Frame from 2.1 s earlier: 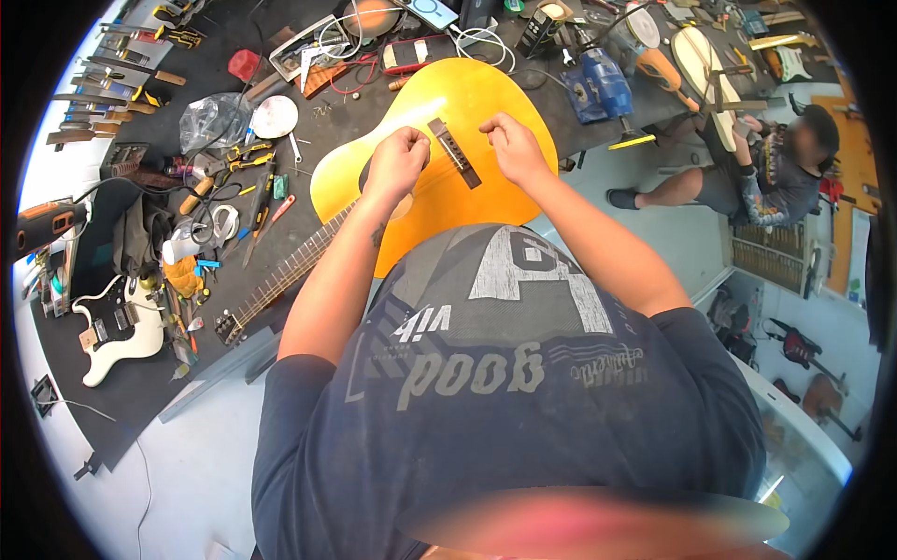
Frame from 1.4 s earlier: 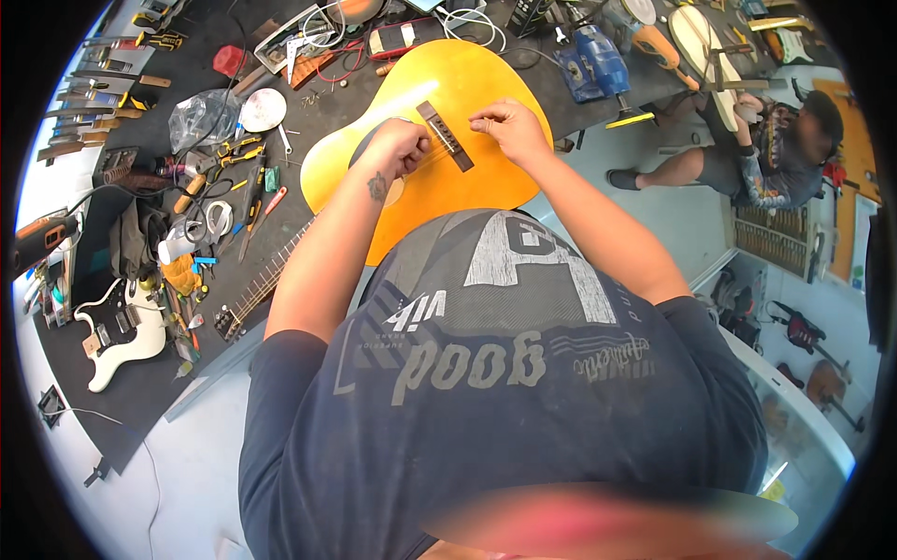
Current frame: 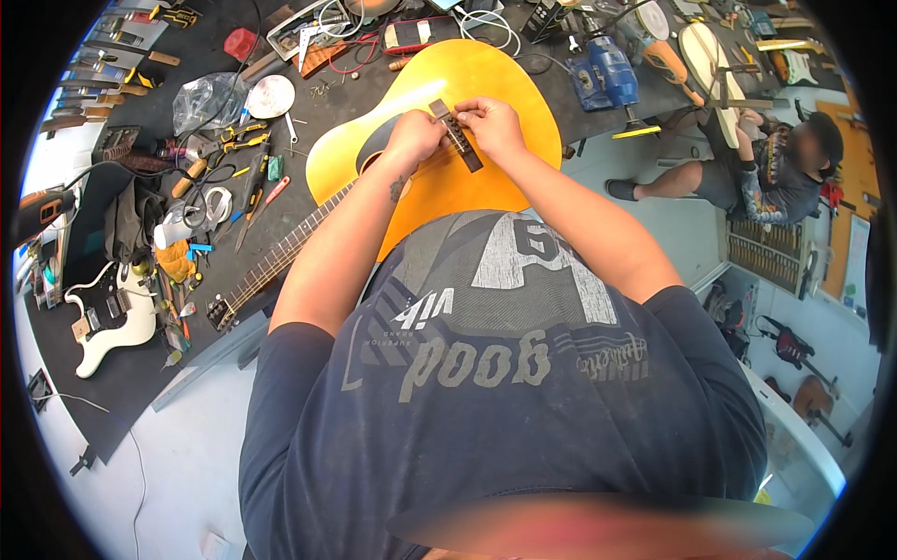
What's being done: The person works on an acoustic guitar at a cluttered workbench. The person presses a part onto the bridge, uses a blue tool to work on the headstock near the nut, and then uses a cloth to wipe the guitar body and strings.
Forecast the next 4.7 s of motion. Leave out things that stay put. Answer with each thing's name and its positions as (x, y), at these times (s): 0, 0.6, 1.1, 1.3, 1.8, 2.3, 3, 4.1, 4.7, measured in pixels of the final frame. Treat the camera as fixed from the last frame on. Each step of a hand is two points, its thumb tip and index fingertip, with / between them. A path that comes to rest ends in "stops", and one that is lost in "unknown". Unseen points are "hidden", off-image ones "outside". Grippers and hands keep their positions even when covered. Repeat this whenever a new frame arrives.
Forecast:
left hand: (445, 125)/(441, 138) (447, 124)/(442, 140) (440, 124)/(440, 141) (444, 123)/(440, 139) (443, 125)/(441, 139) (442, 122)/(439, 129) (439, 128)/(435, 132) (432, 126)/(434, 126) (420, 135)/(419, 137)
right hand: (460, 109)/(455, 106) (459, 119)/(451, 115) (458, 120)/(450, 116) (460, 118)/(451, 115) (457, 118)/(452, 114) (454, 120)/(453, 116) (456, 120)/(461, 120) stops

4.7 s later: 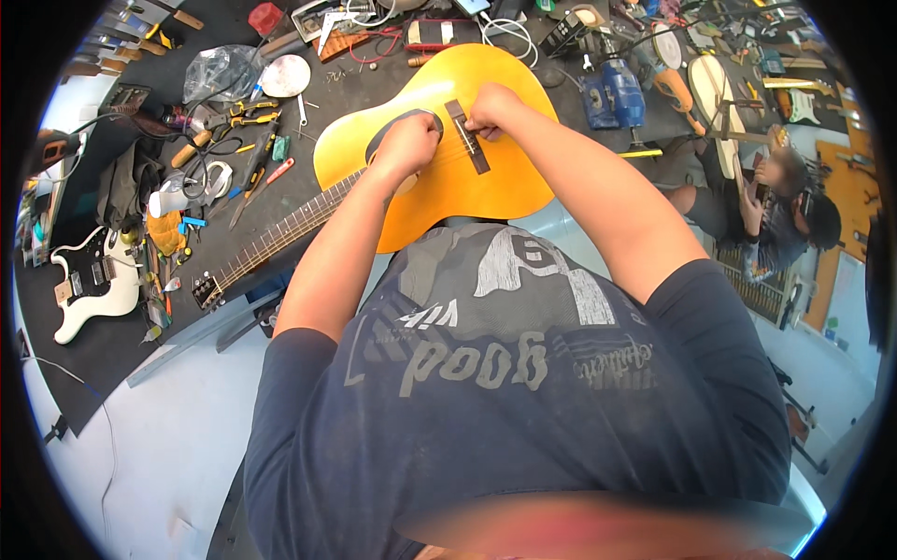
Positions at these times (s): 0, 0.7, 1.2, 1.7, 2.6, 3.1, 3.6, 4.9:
left hand: (433, 133)/(431, 135) (401, 286)/(395, 275) (462, 344)/(457, 345) (519, 527)/(503, 517) (442, 547)/(432, 535) (369, 467)/(358, 458) (315, 392)/(307, 385) (205, 294)/(206, 296)
right hand: (468, 124)/(478, 125) (564, 221)/(561, 216) (576, 225)/(574, 221) (545, 491)/(521, 499) outside (452, 214)/(461, 163) (451, 258)/(446, 244) (241, 250)/(235, 239)

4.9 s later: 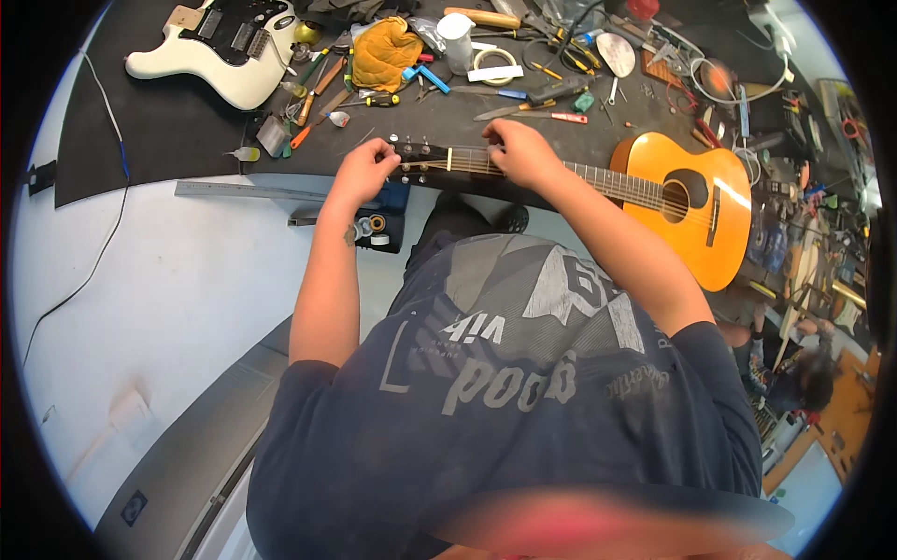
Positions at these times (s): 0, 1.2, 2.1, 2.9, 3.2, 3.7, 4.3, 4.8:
small white glue bottle: (339, 119) (339, 119) (339, 119) (339, 119) (339, 119) (333, 91) (323, 92) (323, 92)
left hand: (397, 155)/(389, 157) (404, 152)/(401, 146) (423, 154)/(403, 151) (401, 152)/(391, 149) (349, 132)/(337, 132) (343, 91)/(334, 85) (354, 107)/(361, 98) (77, 210)/(147, 204)
right hand: (494, 146)/(490, 132) (474, 161)/(460, 152) (456, 158)/(448, 153) (491, 170)/(477, 156) (495, 173)/(480, 156) (500, 173)/(482, 156) (493, 175)/(479, 157) (487, 169)/(474, 154)

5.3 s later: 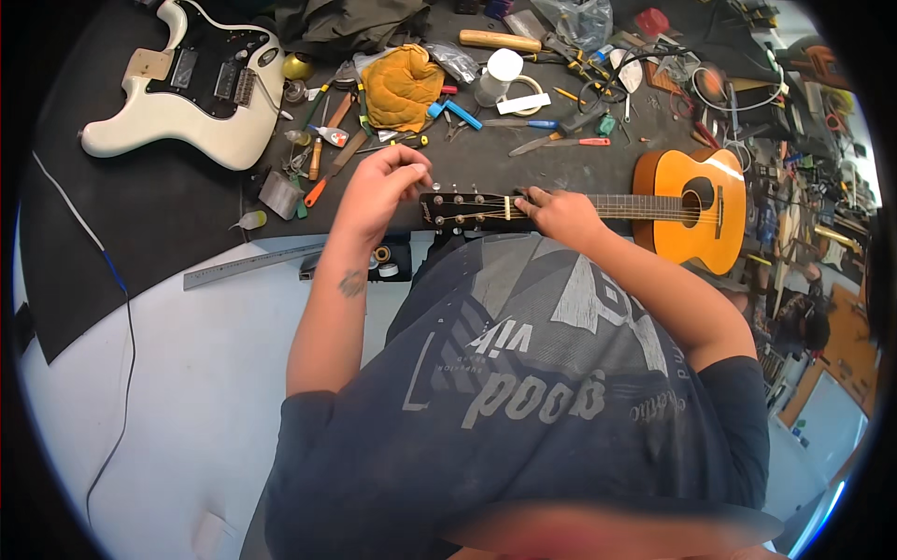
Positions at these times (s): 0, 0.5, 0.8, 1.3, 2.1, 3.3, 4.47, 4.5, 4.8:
blue string winder: (458, 113) (473, 111) (440, 144) (437, 153) (452, 155) (454, 165) (447, 171) stops
left hand: (421, 162)/(425, 165) (451, 104)/(460, 90) (446, 153)/(440, 110) (450, 160)/(441, 126) (457, 153)/(459, 130) (458, 153)/(455, 140) (449, 157)/(447, 148) stops

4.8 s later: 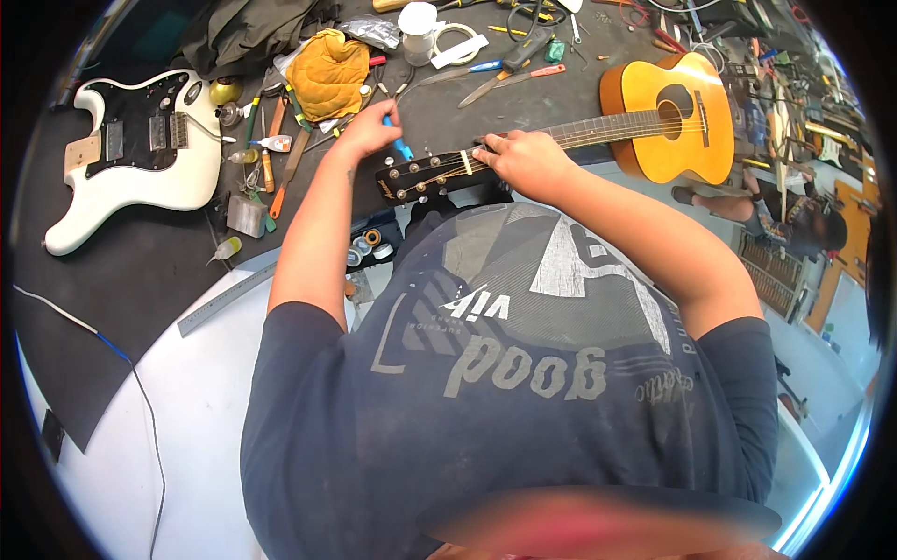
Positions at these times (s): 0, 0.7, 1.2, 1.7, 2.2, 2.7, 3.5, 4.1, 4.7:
left hand: (397, 129)/(395, 119) (384, 132)/(384, 123) (401, 124)/(395, 117) (394, 123)/(387, 122) (411, 120)/(407, 119) (395, 121)/(390, 122) (416, 118)/(407, 119) (411, 116)/(405, 116) (396, 126)/(391, 123)

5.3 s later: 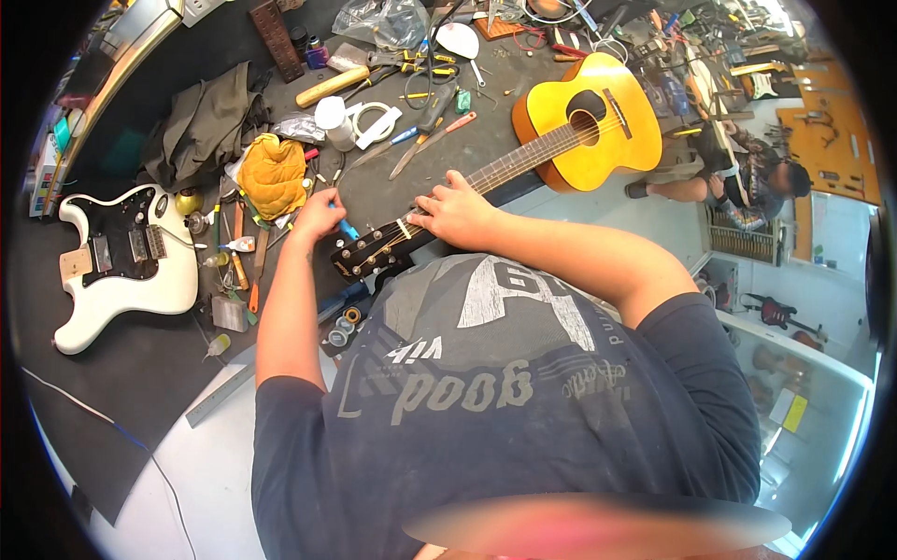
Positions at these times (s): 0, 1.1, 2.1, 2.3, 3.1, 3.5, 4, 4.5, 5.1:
left hand: (342, 206)/(338, 205) (333, 213)/(329, 212) (345, 204)/(340, 201) (340, 208)/(334, 206) (333, 209)/(330, 210) (339, 208)/(336, 205) (346, 203)/(338, 196) (335, 209)/(325, 204) (330, 215)/(318, 205)
right hand: (434, 220)/(413, 213) (440, 215)/(432, 203) (441, 216)/(432, 201) (440, 218)/(431, 200) (443, 216)/(430, 198) (441, 215)/(430, 200) (472, 169)/(472, 154) (612, 117)/(621, 109) (606, 115)/(615, 102)

